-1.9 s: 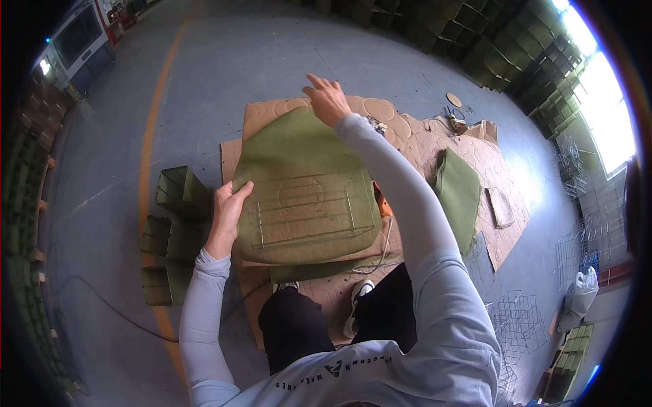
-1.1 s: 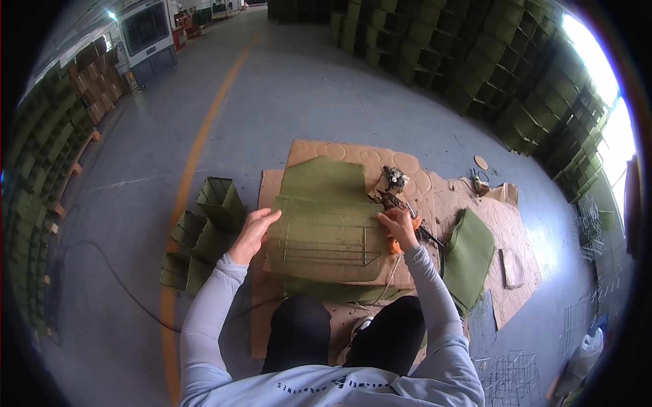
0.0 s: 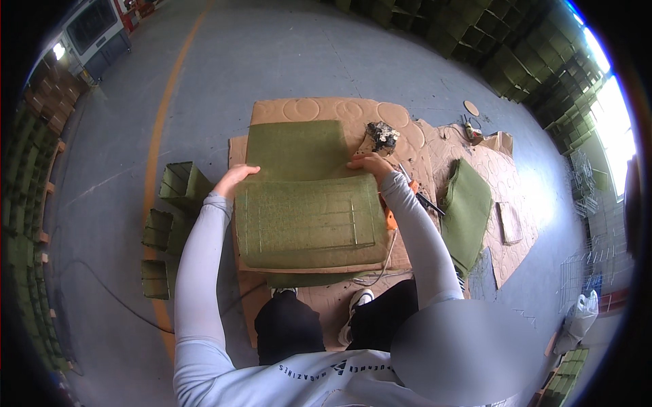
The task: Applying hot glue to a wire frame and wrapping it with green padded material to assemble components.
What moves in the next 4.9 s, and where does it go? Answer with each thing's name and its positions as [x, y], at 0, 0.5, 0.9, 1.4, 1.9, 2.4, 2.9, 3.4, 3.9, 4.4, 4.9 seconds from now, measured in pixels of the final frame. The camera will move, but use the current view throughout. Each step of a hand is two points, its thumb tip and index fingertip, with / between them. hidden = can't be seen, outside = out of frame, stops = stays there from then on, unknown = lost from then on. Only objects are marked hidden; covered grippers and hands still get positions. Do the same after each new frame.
left hand: [258, 160]/[257, 164] [251, 151]/[251, 154] [215, 234]/[232, 234] [238, 247]/[241, 248] [233, 255]/[237, 250] [312, 290]/[317, 288] [302, 284]/[306, 280] [332, 294]/[335, 293] [344, 302]/[347, 297] [363, 312]/[364, 295] [221, 224]/[222, 212]
right hand: [351, 164]/[350, 158] [379, 156]/[367, 159] [388, 241]/[380, 247] [366, 284]/[359, 286] [341, 298]/[344, 275] [409, 310]/[414, 305] [458, 379]/[456, 383] [466, 367]/[457, 368] [480, 331]/[475, 337] [353, 309]/[364, 319] [395, 266]/[389, 263]

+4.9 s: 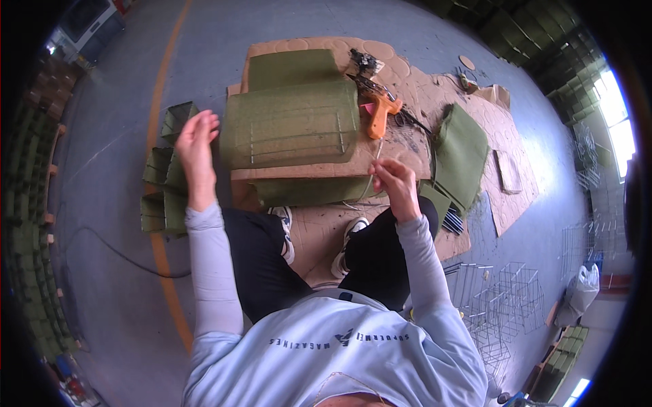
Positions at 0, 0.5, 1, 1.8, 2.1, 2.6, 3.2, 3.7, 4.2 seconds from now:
green fabric sheet: [290, 125] [291, 125] [295, 125] [299, 124] [298, 123] [298, 123] [303, 122] [303, 121] [296, 114]
left hand: [213, 116]/[215, 111] [229, 132]/[235, 134] [232, 123]/[235, 124] [239, 118]/[238, 118] [238, 112]/[238, 113] [240, 113]/[241, 111] [243, 116]/[241, 117] [239, 117]/[238, 119] [239, 109]/[239, 112]
right hand: [379, 164]/[373, 163] [356, 137]/[360, 133] [360, 109]/[360, 111] [359, 121]/[357, 126] [359, 116]/[355, 121] [356, 116]/[354, 115] [315, 144]/[314, 118] [297, 156]/[299, 125] [286, 153]/[290, 121]

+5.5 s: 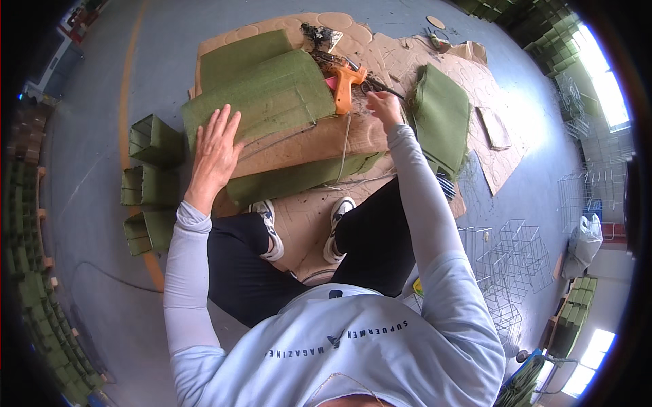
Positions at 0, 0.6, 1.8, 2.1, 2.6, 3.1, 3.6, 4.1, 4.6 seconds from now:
green fabric sheet: [260, 105] [259, 92] [255, 92] [258, 86] [245, 94] [237, 93] [245, 86] stops
orange hot glue gun: [345, 77] [353, 73] [404, 125] [329, 212] [252, 228] [278, 231] [261, 209] [244, 205] [243, 204]
left hand: [240, 142]/[236, 113] [239, 117]/[234, 108] [247, 107]/[241, 118] [242, 102]/[242, 113] [251, 90]/[249, 104] [234, 103]/[235, 114] [228, 102]/[208, 130] stops
right hand: [367, 92]/[368, 98] [353, 85]/[356, 86] [403, 133]/[390, 114] [311, 181]/[293, 174] [232, 235]/[225, 227] [274, 226]/[271, 208] [292, 216]/[283, 207] [267, 209]/[263, 204] [265, 209]/[261, 204]

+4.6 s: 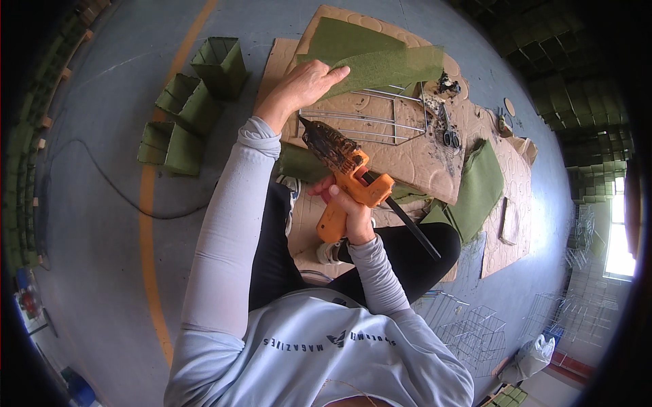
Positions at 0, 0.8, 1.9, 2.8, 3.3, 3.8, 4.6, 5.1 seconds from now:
orange hot glue gun: [350, 176] [354, 178] [358, 178] [372, 182] [381, 186] [385, 185] [367, 179] [385, 183]
right hand: [331, 189]/[325, 182] [336, 188]/[329, 183] [340, 188]/[334, 185] [354, 189]/[348, 187] [365, 192]/[359, 188] [366, 193]/[360, 188] [350, 190]/[345, 187] [368, 191]/[362, 190]

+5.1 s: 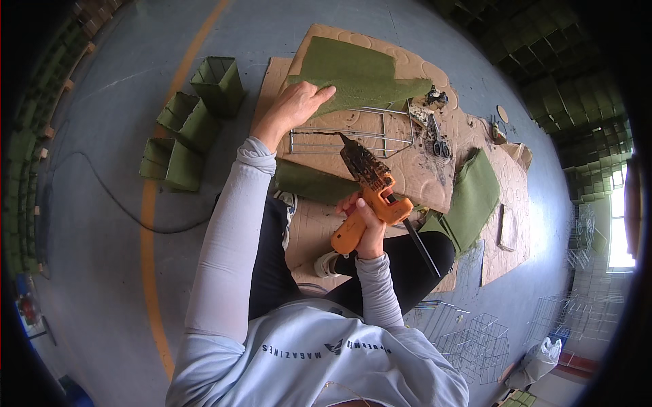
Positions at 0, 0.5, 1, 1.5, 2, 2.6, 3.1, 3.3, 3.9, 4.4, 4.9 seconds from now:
orange hot glue gun: [375, 193] [351, 190] [380, 194] [383, 195] [388, 195] [391, 197] [396, 199] [401, 200] [415, 203] [425, 206] [424, 207]
right hand: [359, 202]/[354, 201] [335, 200]/[330, 199] [365, 202]/[361, 198] [368, 203]/[363, 200] [372, 203]/[367, 201] [374, 204]/[370, 201] [379, 204]/[374, 201] [385, 204]/[379, 204] [399, 204]/[395, 204] [411, 205]/[406, 204] [410, 207]/[405, 205]

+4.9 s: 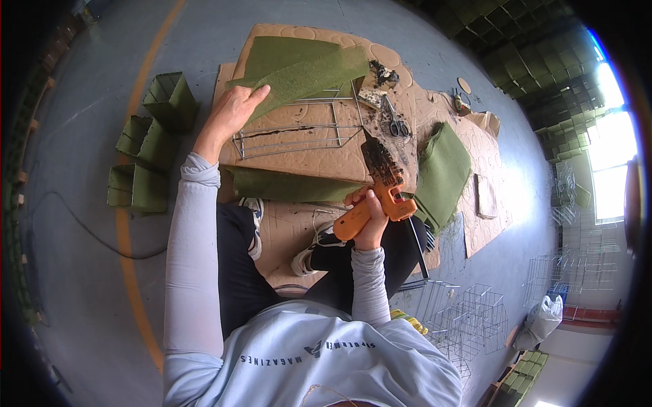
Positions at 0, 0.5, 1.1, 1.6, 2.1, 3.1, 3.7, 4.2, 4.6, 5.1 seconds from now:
orange hot glue gun: [384, 191] [382, 191] [380, 190] [373, 190] [374, 188] [372, 188] [365, 189] [368, 190] [353, 190] [359, 193]
right hand: [369, 193]/[364, 192] [368, 194]/[362, 194] [364, 191]/[359, 192] [359, 192]/[354, 193] [358, 192]/[353, 192] [351, 194]/[350, 189] [347, 192]/[343, 192] [348, 194]/[347, 191] [333, 195]/[331, 192] [339, 196]/[336, 194]

